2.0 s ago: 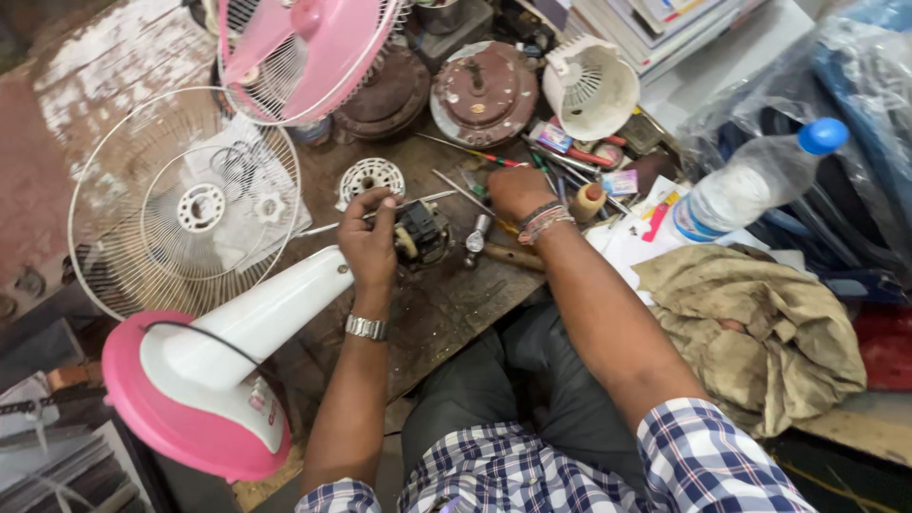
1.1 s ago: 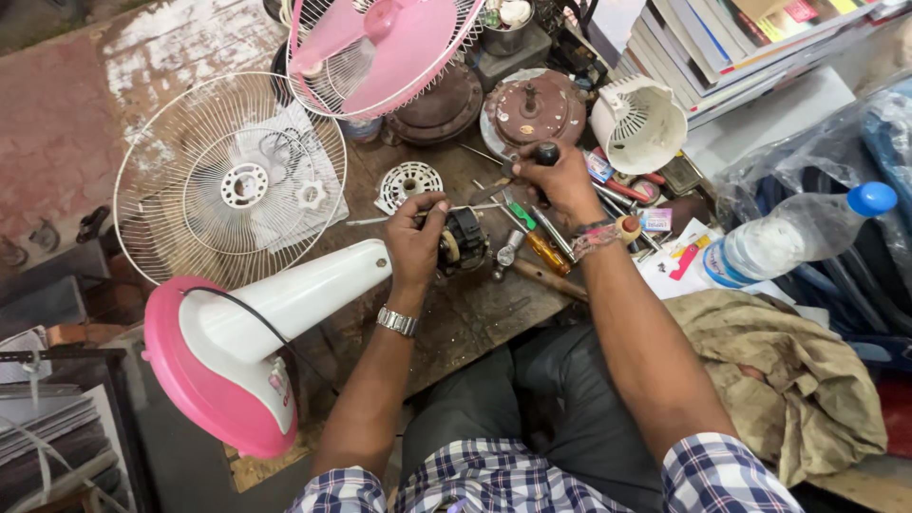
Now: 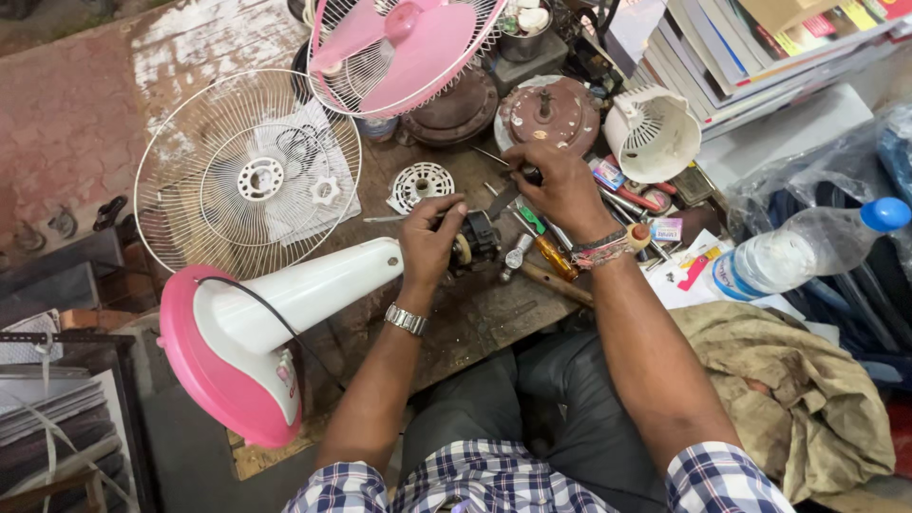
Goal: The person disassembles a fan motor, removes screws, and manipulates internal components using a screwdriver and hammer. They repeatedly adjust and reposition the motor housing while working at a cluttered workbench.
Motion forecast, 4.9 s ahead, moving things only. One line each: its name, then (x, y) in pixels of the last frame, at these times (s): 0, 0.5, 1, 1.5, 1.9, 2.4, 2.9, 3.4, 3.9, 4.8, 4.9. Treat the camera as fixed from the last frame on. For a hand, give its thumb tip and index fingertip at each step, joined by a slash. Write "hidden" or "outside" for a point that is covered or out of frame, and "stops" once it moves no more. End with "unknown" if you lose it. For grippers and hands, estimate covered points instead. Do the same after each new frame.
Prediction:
black-handled screwdriver: (526, 175) (496, 193) (479, 202) (482, 203) (485, 204) (559, 188) (488, 199) (493, 197) (488, 203) (529, 174) (530, 174)
right hand: (516, 176)/(510, 152) (488, 197)/(477, 172) (481, 208)/(459, 186) (480, 205)/(466, 192) (483, 208)/(471, 196) (561, 185)/(563, 168) (471, 207)/(467, 188) (476, 203)/(470, 186) (472, 211)/(466, 201) (509, 173)/(525, 131) (519, 168)/(527, 127)

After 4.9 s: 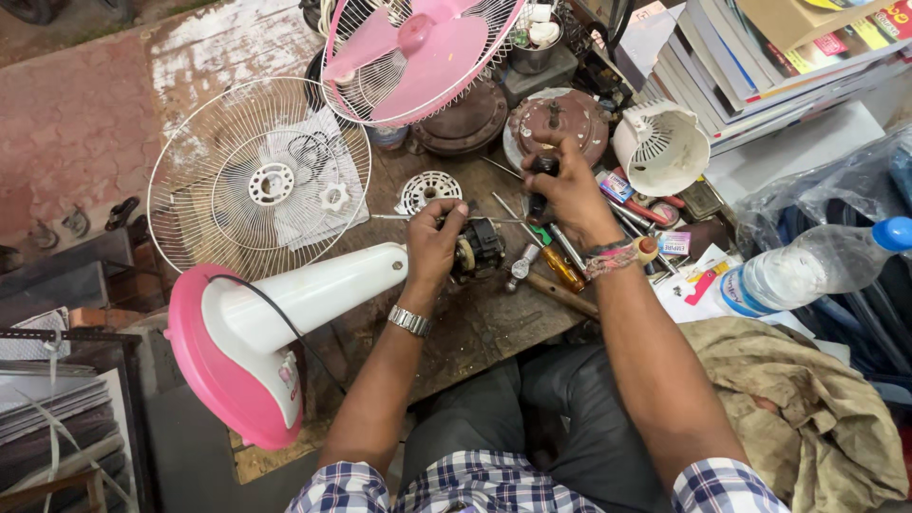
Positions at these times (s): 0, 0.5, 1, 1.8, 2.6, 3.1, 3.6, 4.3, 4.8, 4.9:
black-handled screwdriver: (540, 182) (502, 204) (502, 204) (511, 197) (541, 173) (510, 183) (501, 190) stops
right hand: (530, 176)/(539, 136) (484, 216)/(471, 190) (482, 215)/(474, 193) (484, 201)/(482, 189) (538, 162)/(548, 126) (533, 161)/(529, 160) (519, 168)/(523, 165) (513, 176)/(520, 162) stops

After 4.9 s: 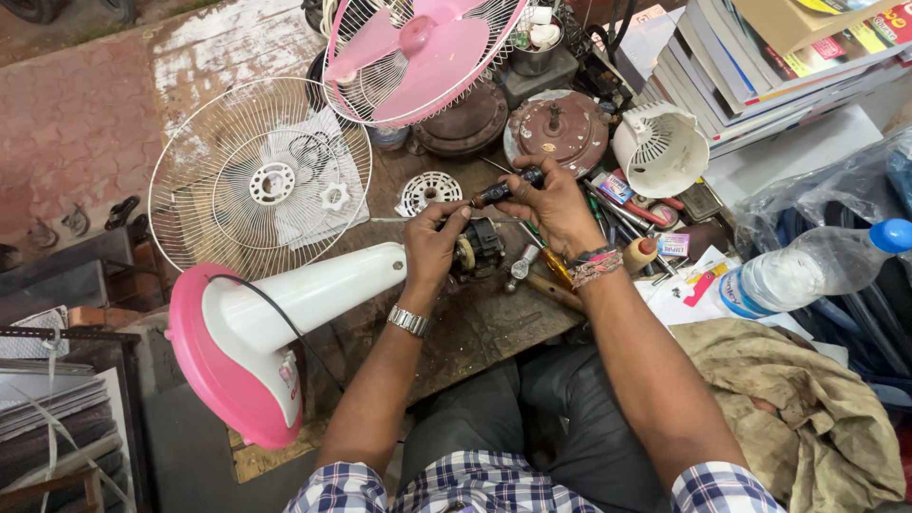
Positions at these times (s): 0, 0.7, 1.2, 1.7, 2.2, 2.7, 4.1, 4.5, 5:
black-handled screwdriver: (502, 190) (525, 180) (542, 177) (538, 176) (543, 174) (535, 179) (613, 149) (540, 173) (511, 171)
black fan motor: (479, 248) (473, 248) (468, 242) (470, 243) (472, 244) (471, 244) (496, 262) (480, 249) (480, 247)
left hand: (465, 209)/(468, 203) (452, 205)/(456, 189) (426, 195)/(427, 180) (428, 198)/(434, 190) (427, 200)/(435, 194) (430, 200)/(438, 195) (480, 223)/(473, 198) (463, 207)/(470, 209) (465, 207)/(471, 211)
right hand: (514, 178)/(515, 164) (539, 168)/(539, 158) (558, 163)/(560, 154) (553, 164)/(555, 155) (558, 161)/(562, 152) (549, 167)/(551, 155) (608, 132)/(652, 105) (527, 177)/(547, 130) (497, 169)/(508, 129)

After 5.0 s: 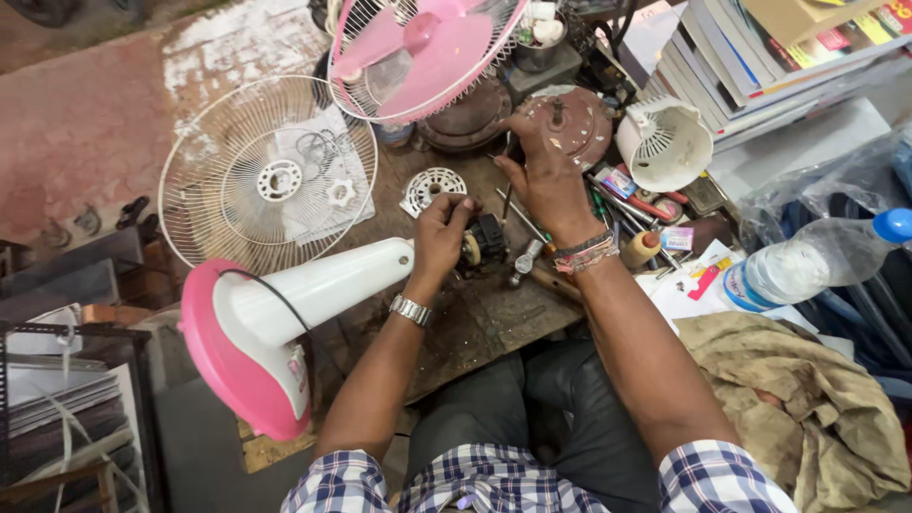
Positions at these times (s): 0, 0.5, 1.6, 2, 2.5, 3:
black-handled screwdriver: (513, 164) (537, 157) (580, 143) (555, 159) (547, 159) (546, 164)
left hand: (468, 201)/(473, 205) (467, 198)/(472, 199) (467, 200)/(476, 194) (497, 258)/(487, 197) stops
right hand: (499, 162)/(510, 122) (526, 157)/(547, 116) (560, 147)/(610, 84) (533, 165)/(572, 103) (508, 166)/(573, 109) (501, 166)/(562, 112)

